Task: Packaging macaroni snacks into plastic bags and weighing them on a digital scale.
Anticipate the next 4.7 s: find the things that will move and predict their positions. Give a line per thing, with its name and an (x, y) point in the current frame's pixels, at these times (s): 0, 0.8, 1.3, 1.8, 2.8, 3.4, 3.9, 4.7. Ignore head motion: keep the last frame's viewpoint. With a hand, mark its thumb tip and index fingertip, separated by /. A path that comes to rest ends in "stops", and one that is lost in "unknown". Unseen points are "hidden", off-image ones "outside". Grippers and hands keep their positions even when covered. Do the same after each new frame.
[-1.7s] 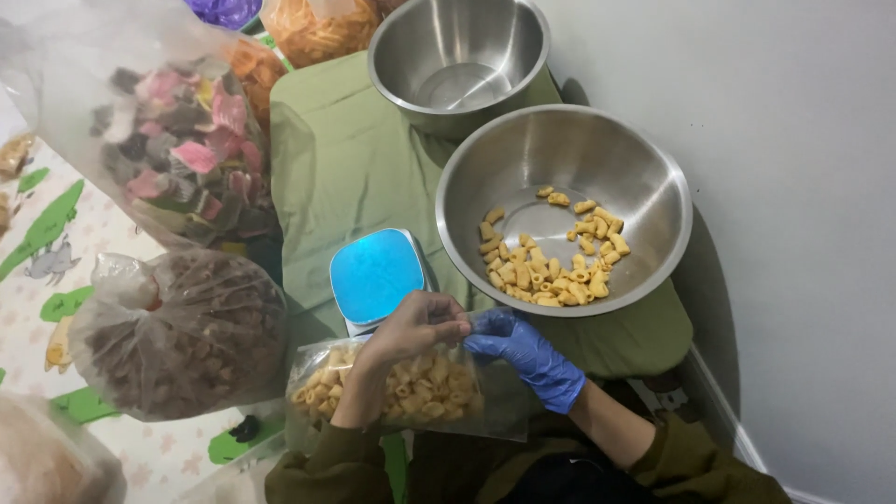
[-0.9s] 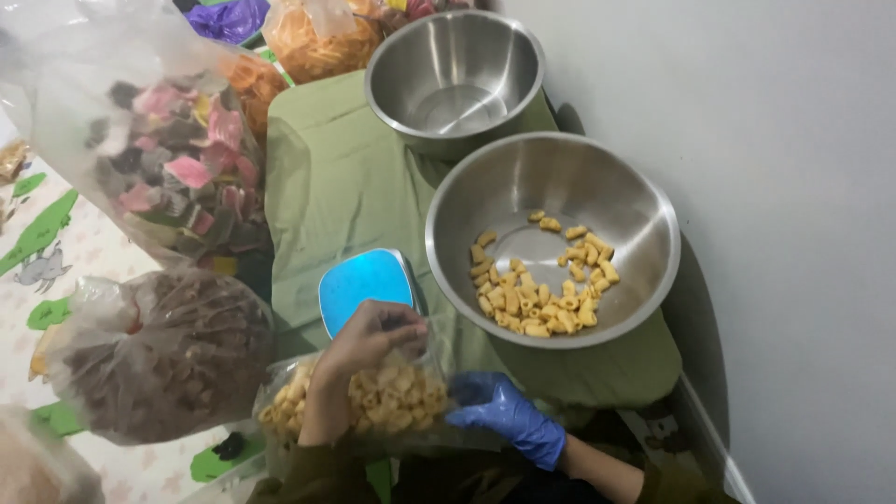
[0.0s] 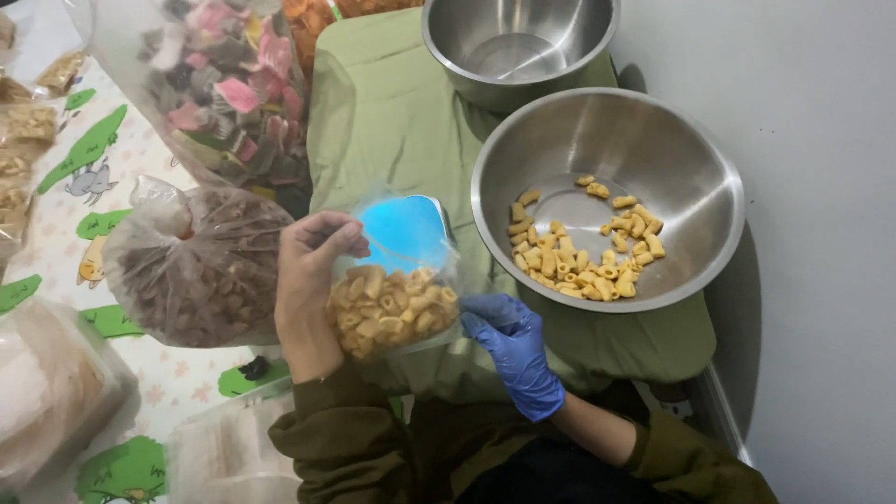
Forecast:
clear plastic bag of yellow macaroni snacks: (392, 300) (369, 320) (385, 331) (421, 344) stops
left hand: (358, 227)/(359, 228) (303, 287)/(308, 274) (355, 300)/(350, 293) (432, 300)/(431, 308) (481, 313)/(476, 310) (482, 326)/(478, 320) (477, 320)/(475, 315) (455, 297)/(456, 301)
right hand: (456, 316)/(465, 297) (407, 308)/(407, 288) (440, 316)/(428, 301) (466, 346)/(475, 333) (470, 321)/(469, 309) (467, 325)/(468, 314) (465, 322)/(467, 312) (460, 319)/(468, 312)

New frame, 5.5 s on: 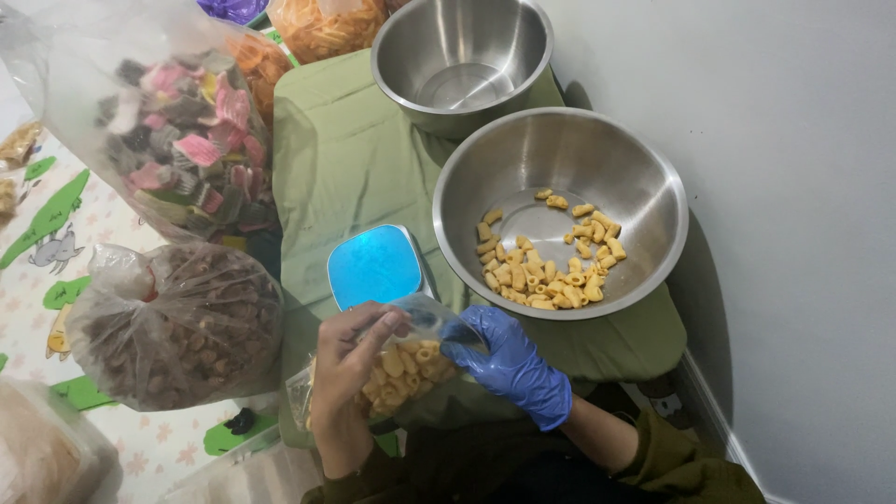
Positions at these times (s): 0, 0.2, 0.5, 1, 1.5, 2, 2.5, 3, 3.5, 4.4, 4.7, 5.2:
clear plastic bag of yellow macaroni snacks: (392, 370) (385, 373) (387, 378) (385, 382) (376, 384) (378, 373) (380, 376) (385, 377) (376, 374) (367, 369) stops
left hand: (399, 312)/(411, 324) (407, 322)/(407, 330) (430, 341)/(426, 341) (434, 334)/(431, 342) (431, 330)/(426, 345) (409, 315)/(403, 345) (414, 317)/(411, 340) (442, 347)/(435, 342) (396, 325)/(395, 340) (371, 317)/(370, 336) (368, 320)/(369, 339) (377, 319)/(377, 337)
right hand: (438, 345)/(442, 336) (433, 351)/(436, 346) (432, 350)/(435, 347) (436, 345)/(435, 336) (436, 346)/(439, 337) (446, 343)/(445, 337) (437, 348)/(440, 341) (437, 347)/(439, 343) (437, 362)/(443, 349) (456, 363)/(466, 356) (450, 369)/(467, 369) (451, 360)/(462, 359)

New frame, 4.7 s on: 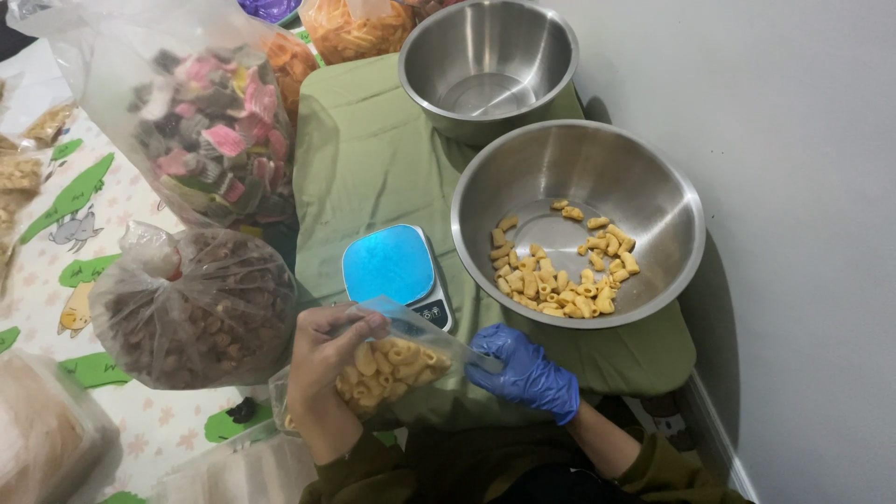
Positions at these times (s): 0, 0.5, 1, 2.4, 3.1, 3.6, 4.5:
left hand: (385, 316)/(385, 335) (394, 316)/(393, 334) (402, 317)/(408, 322) (416, 316)/(423, 319) (417, 319)/(424, 323) (424, 319)/(430, 321) (430, 319)/(436, 323)
right hand: (459, 372)/(476, 373) (461, 363)/(471, 363) (459, 356)/(469, 364) (462, 353)/(464, 353) (459, 354)/(459, 354) stops

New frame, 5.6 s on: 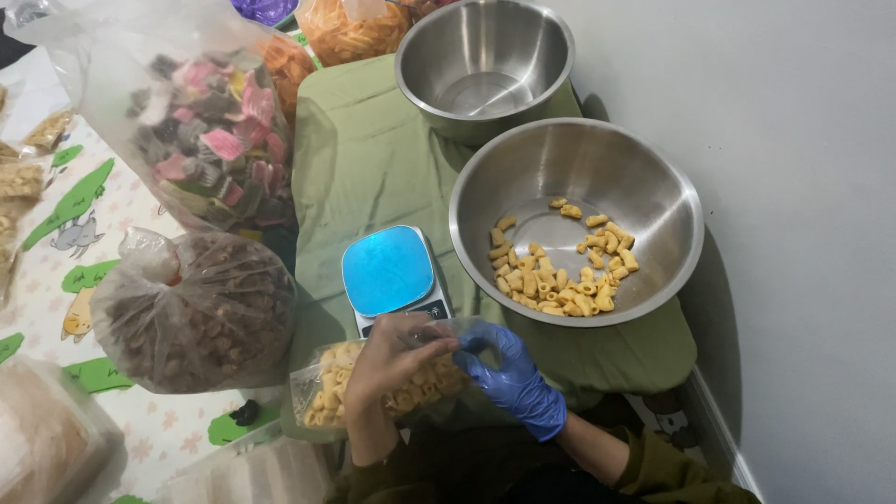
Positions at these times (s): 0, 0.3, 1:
clear plastic bag of yellow macaroni snacks: (388, 378) (386, 382) (370, 388)
left hand: (461, 344)/(462, 341) (439, 337)/(446, 345) (397, 402)/(399, 387)
right hand: (456, 353)/(452, 334) (455, 358)/(452, 344) (451, 376)/(443, 363)

